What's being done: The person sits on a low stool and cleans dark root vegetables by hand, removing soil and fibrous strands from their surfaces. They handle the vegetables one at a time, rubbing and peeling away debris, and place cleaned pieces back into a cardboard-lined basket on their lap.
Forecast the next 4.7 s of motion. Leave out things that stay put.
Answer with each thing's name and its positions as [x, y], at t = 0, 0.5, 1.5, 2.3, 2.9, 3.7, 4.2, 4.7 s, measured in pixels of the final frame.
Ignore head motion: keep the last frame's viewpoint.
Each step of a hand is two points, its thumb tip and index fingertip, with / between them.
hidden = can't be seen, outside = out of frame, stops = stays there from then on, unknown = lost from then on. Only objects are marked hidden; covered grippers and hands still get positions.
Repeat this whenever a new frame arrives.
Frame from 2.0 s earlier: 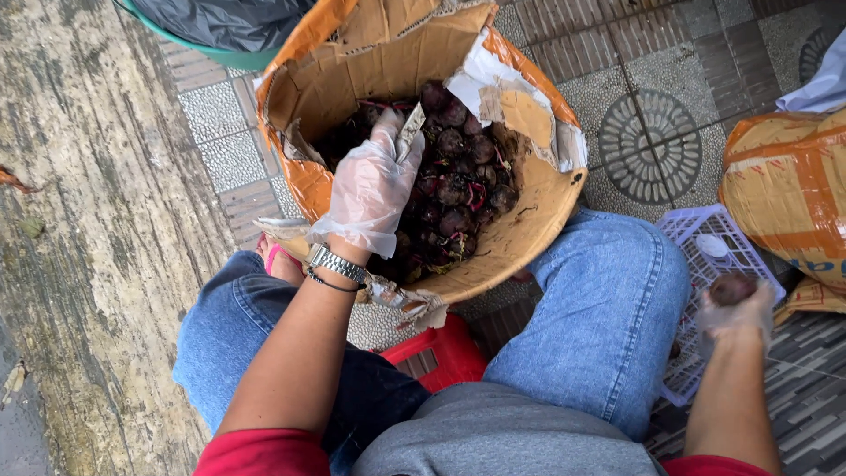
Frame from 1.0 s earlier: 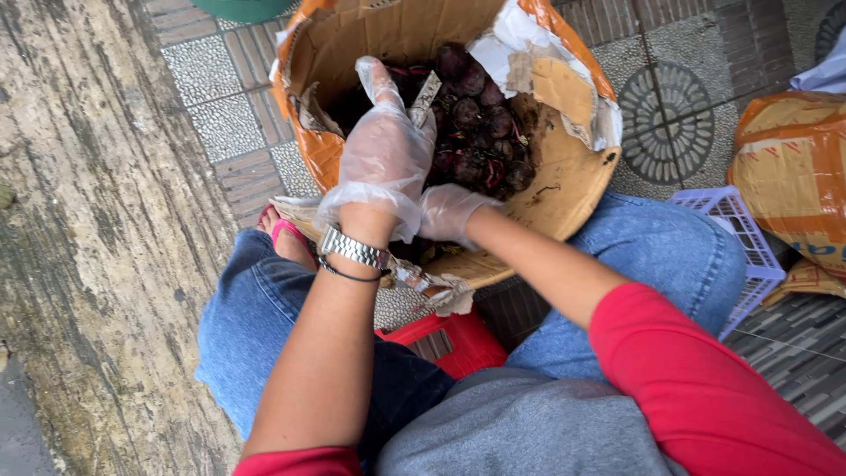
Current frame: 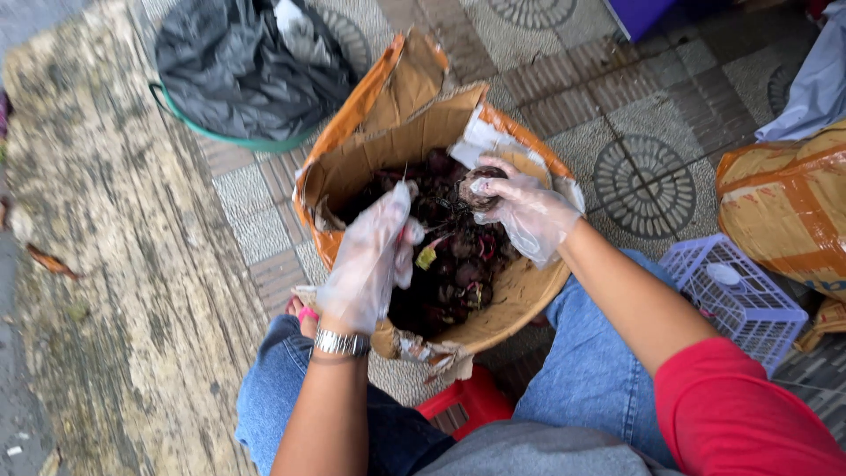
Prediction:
small metal knife: [426, 193] [460, 191] [457, 179] [441, 179] hidden hidden hidden hidden
beetroot with leafy sprouts: [484, 188] [486, 182] [486, 181] [477, 168] [477, 163] [473, 161] [475, 164] [462, 154]
left hand: [401, 195]/[418, 204] [468, 197]/[445, 185] [458, 196]/[441, 169] [457, 165]/[442, 164] [460, 166]/[447, 161] [448, 174]/[443, 177] [465, 173]/[444, 170] [440, 174]/[438, 168]
right hand: [479, 191]/[475, 170] [489, 154]/[481, 169] [479, 145]/[476, 165] [482, 183]/[467, 151] [470, 176]/[475, 138] [456, 188]/[478, 137] [465, 190]/[473, 153] [458, 165]/[450, 136]

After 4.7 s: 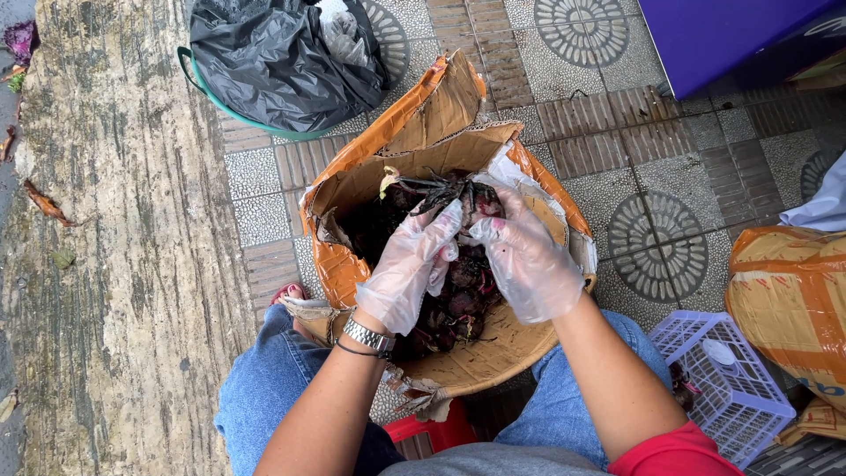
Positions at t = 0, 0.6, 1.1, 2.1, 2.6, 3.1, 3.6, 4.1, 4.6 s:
small metal knife: hidden [461, 223] hidden hidden hidden hidden hidden [474, 230] [453, 207]
beetroot with leafy sprouts: [485, 208] [490, 208] [494, 208] [494, 209] [491, 220] [492, 223] [476, 226] [490, 210] [488, 213]
left hand: [457, 217]/[456, 205] [477, 235]/[464, 215] [465, 225]/[473, 225] [468, 222]/[455, 203] [478, 216]/[468, 204] [484, 213]/[467, 200] [441, 195]/[436, 198] [486, 244]/[463, 193] [462, 214]/[456, 191]
right hand: [478, 222]/[476, 182] [478, 244]/[494, 181] [487, 244]/[503, 186] [485, 227]/[478, 192] [507, 202]/[479, 204] [506, 199]/[487, 212] [480, 226]/[458, 213] [492, 216]/[484, 191] [483, 248]/[497, 195]

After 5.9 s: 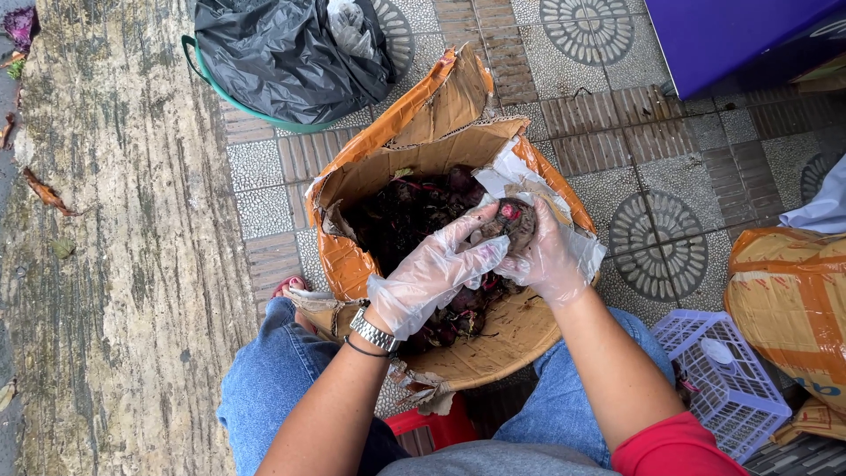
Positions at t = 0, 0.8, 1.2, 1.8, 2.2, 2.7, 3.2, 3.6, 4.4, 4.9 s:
small metal knife: [486, 235] [449, 204] [434, 211] [460, 213] [456, 205] [444, 207] [472, 214] [496, 220] [474, 218] [479, 210]
beetroot with leafy sprouts: [510, 225] [673, 237] [728, 415] hidden hidden hidden hidden hidden hidden hidden
beetroot with a thick root tail: hidden hidden hidden hidden hidden hidden [491, 199] [520, 221] [510, 218] [514, 204]
left hand: [504, 250]/[498, 209] [470, 222]/[401, 175] [428, 230]/[412, 247] [459, 227]/[443, 230] [447, 217]/[420, 180] [454, 224]/[423, 200] [453, 195]/[461, 207] [498, 229]/[479, 198] [503, 209]/[485, 192] [508, 210]/[491, 190]
right hand: [536, 193]/[495, 204] [755, 322]/[705, 214] [746, 426]/[738, 415] [626, 229]/[581, 237] [445, 281]/[456, 280] [465, 244]/[478, 228] [507, 207]/[536, 194] [523, 247]/[547, 218] [517, 256]/[527, 205] [504, 233]/[507, 175]

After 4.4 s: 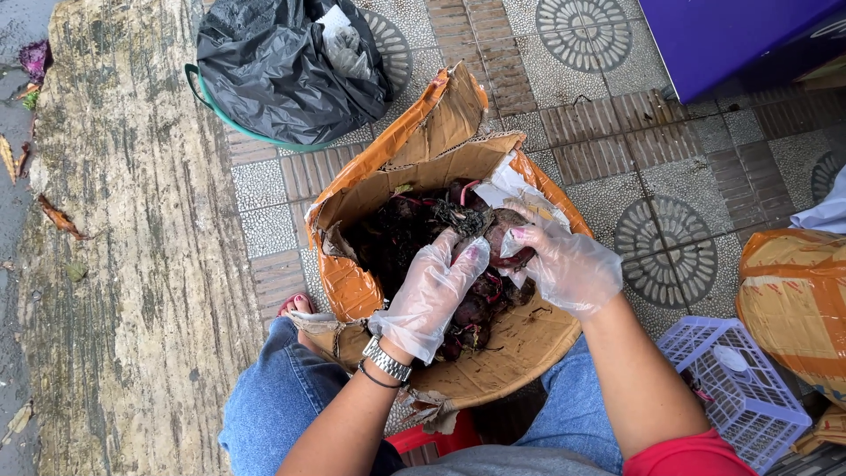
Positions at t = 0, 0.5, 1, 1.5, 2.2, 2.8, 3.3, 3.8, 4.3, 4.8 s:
small metal knife: [468, 242] [473, 234] [467, 228] [465, 223] [477, 230] [474, 229] [472, 228] [469, 227] [476, 229] [483, 230]
beetroot with a thick root tail: [509, 235] [511, 224] [507, 218] [504, 223] [514, 230] [495, 224] [506, 222] [506, 237] [499, 230] [512, 232]
left hand: [496, 235]/[480, 214] [500, 235]/[485, 213] [493, 226]/[473, 203] [476, 230]/[461, 224] [476, 241]/[457, 212] [468, 231]/[461, 221] [482, 233]/[460, 237] [464, 234]/[453, 209] [462, 217]/[463, 271] [479, 240]/[470, 226]
right hand: [517, 273]/[525, 221] [501, 253]/[503, 195] [489, 259]/[494, 207] [489, 257]/[502, 193] [506, 229]/[492, 216] [478, 237]/[494, 194] [507, 204]/[496, 198] [504, 211]/[508, 219] [511, 198]/[496, 206] [520, 188]/[503, 219]

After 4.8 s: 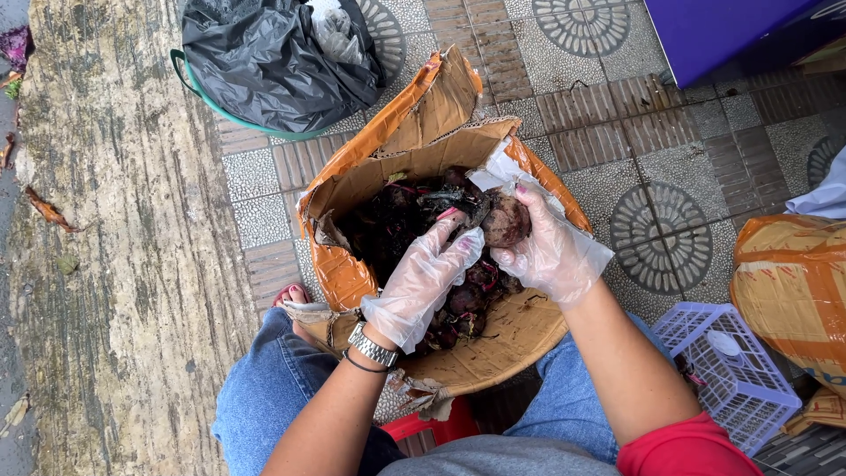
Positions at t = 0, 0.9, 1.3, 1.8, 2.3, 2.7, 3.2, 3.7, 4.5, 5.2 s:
small metal knife: [475, 218] [460, 205] [463, 212] [467, 221] [469, 224] [470, 226] [467, 217] [470, 219] [478, 224] [466, 206]
beetroot with a thick root tail: [504, 219] [491, 210] [497, 216] [501, 220] [501, 221] [505, 221] [498, 227] [522, 218] [502, 220] [496, 213]
left hand: [469, 228]/[461, 215] [470, 216]/[463, 204] [466, 221]/[469, 218] [476, 226]/[467, 208] [446, 204]/[450, 259] [493, 235]/[477, 208] [467, 227]/[455, 240] [446, 219]/[441, 224] [472, 243]/[457, 192] [456, 226]/[470, 205]
right hand: [511, 175]/[494, 207] [463, 218]/[477, 183] [507, 187]/[500, 201] [501, 184]/[490, 211] [503, 189]/[498, 193] [517, 183]/[482, 223] [502, 187]/[481, 222] [534, 180]/[495, 214] [497, 243]/[481, 210] [481, 254]/[492, 191]

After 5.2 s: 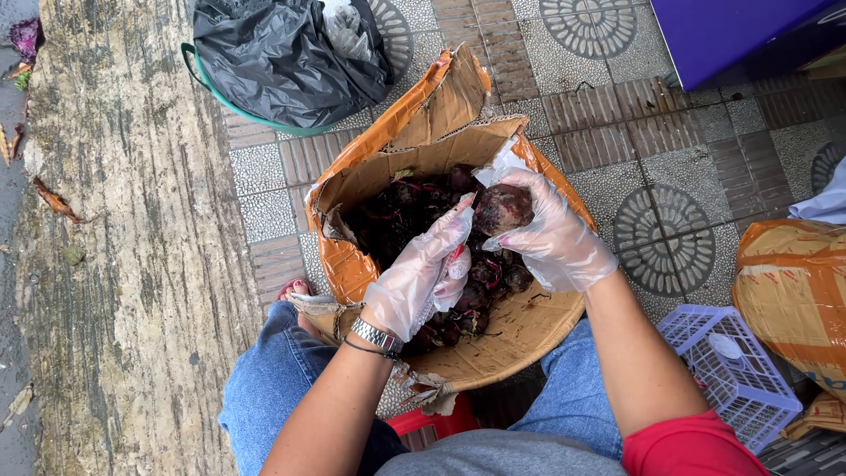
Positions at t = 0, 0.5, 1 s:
small metal knife: [475, 202] [450, 193] [423, 184]
beetroot with a thick root tail: [504, 210] [499, 207] [585, 198]
left hand: [465, 222]/[479, 202] [477, 217]/[471, 200] [429, 192]/[389, 157]
right hand: [489, 251]/[500, 188] [479, 224]/[496, 182] [558, 208]/[594, 167]

